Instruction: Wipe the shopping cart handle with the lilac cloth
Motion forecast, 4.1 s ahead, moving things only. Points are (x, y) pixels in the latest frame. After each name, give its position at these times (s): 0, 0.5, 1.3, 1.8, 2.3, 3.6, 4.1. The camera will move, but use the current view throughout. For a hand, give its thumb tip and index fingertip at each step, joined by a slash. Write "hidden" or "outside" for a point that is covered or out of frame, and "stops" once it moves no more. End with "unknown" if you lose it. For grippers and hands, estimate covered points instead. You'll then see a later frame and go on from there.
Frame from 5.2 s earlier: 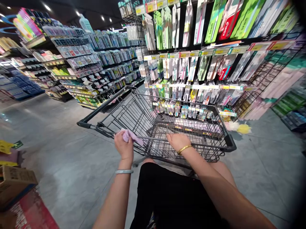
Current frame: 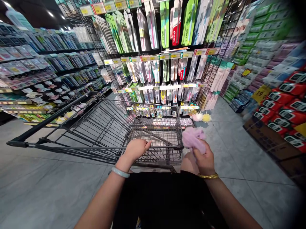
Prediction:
lilac cloth: (193, 138) (164, 148) (158, 145) (154, 154) (159, 159) (156, 171) (156, 169)
dark wire shopping cart: (122, 134) (118, 133) (117, 137) (119, 142) (122, 145) (126, 155) (120, 156)
left hand: (152, 142)/(144, 149) (139, 146)/(132, 153) (161, 170)/(152, 175) (159, 180)/(150, 184) (156, 195)/(147, 196) (122, 222)/(122, 215) (121, 195)/(121, 200)
right hand: (192, 149)/(193, 140) (169, 146)/(165, 148) (161, 140)/(160, 141) (158, 152)/(158, 152) (162, 156)/(162, 158) (161, 173)/(155, 174) (159, 166)/(159, 170)

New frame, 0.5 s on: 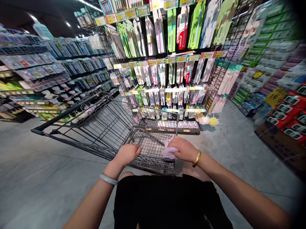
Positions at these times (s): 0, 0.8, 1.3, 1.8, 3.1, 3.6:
lilac cloth: (169, 150) (163, 146) (159, 155) (164, 161) (161, 173) (161, 170)
dark wire shopping cart: (125, 134) (124, 137) (125, 142) (129, 145) (132, 155) (127, 155)
left hand: (144, 147)/(138, 154) (166, 172)/(156, 177) (164, 182)/(154, 185) (161, 197)/(151, 197) (127, 221)/(127, 214) (126, 194)/(126, 199)
right hand: (174, 148)/(170, 150) (166, 142)/(165, 143) (163, 154)/(163, 154) (167, 159)/(167, 160) (166, 175)/(160, 175) (164, 168)/(163, 171)

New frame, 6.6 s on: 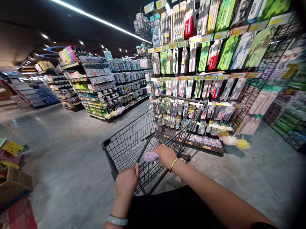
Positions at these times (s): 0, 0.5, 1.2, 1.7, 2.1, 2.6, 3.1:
lilac cloth: (151, 156) (139, 169) (148, 163) (148, 163) (165, 160) (174, 154) (188, 150)
dark wire shopping cart: (153, 144) (158, 145) (164, 144) (171, 142) (175, 142) (174, 140) (176, 139)
left hand: (137, 165)/(133, 173) (136, 167)/(133, 175) (132, 167)/(129, 176) (135, 163)/(131, 171) (162, 149)/(159, 156) (170, 148)/(164, 160) (187, 144)/(180, 149)
right hand: (159, 155)/(154, 155) (146, 167)/(141, 163) (156, 162)/(152, 159) (153, 167)/(146, 163) (170, 157)/(164, 153) (180, 156)/(173, 149) (191, 152)/(186, 143)

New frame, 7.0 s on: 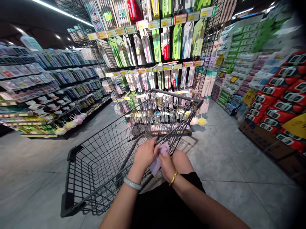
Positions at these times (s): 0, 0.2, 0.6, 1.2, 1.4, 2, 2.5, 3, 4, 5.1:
lilac cloth: (159, 158) (158, 158) (139, 172) (123, 174) (140, 162) (111, 182) (106, 206) (126, 194) (133, 197) (145, 179)
dark wire shopping cart: (136, 148) (135, 147) (135, 147) (140, 144) (142, 142) (142, 143) (142, 143) (140, 143) (138, 144) (140, 146)
left hand: (159, 146)/(157, 140) (163, 163)/(160, 144) (132, 171)/(135, 158) (119, 179)/(121, 165) (134, 170)/(135, 158) (112, 192)/(113, 182) (107, 213)/(108, 205) (124, 200)/(128, 189) (127, 194)/(129, 188) (139, 157)/(137, 165)
right hand: (158, 152)/(158, 146) (159, 148)/(156, 147) (152, 155)/(148, 161) (140, 150)/(145, 153) (139, 149)/(145, 153) (140, 151)/(146, 155) (140, 152)/(146, 156) (139, 151)/(144, 155) (131, 188)/(130, 187) (147, 169)/(146, 168)

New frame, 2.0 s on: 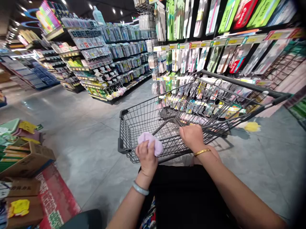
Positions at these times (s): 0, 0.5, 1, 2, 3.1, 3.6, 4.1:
lilac cloth: (150, 142) (141, 157) (154, 157) (165, 161) (175, 154) (180, 151) (187, 148)
dark wire shopping cart: (184, 121) (183, 121) (181, 121) (178, 121) (179, 124) (179, 124) (178, 122)
left hand: (151, 150)/(152, 143) (141, 162)/(143, 158) (153, 160)/(157, 154) (162, 157)/(162, 153) (179, 132)/(172, 139) (188, 130)/(181, 131) (200, 129)/(187, 136)
right hand: (180, 128)/(184, 134) (180, 129)/(183, 134) (179, 127)/(182, 133) (163, 154)/(161, 153) (178, 146)/(178, 145) (181, 145)/(182, 144) (190, 142)/(190, 143)

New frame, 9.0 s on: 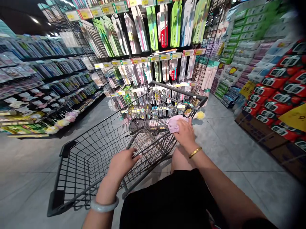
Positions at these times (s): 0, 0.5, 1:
lilac cloth: (176, 123) (158, 137) (142, 153)
left hand: (142, 154)/(137, 152) (140, 158)/(133, 165) (122, 176)/(115, 183)
right hand: (172, 133)/(169, 126) (156, 146)/(152, 140) (144, 161)/(139, 154)

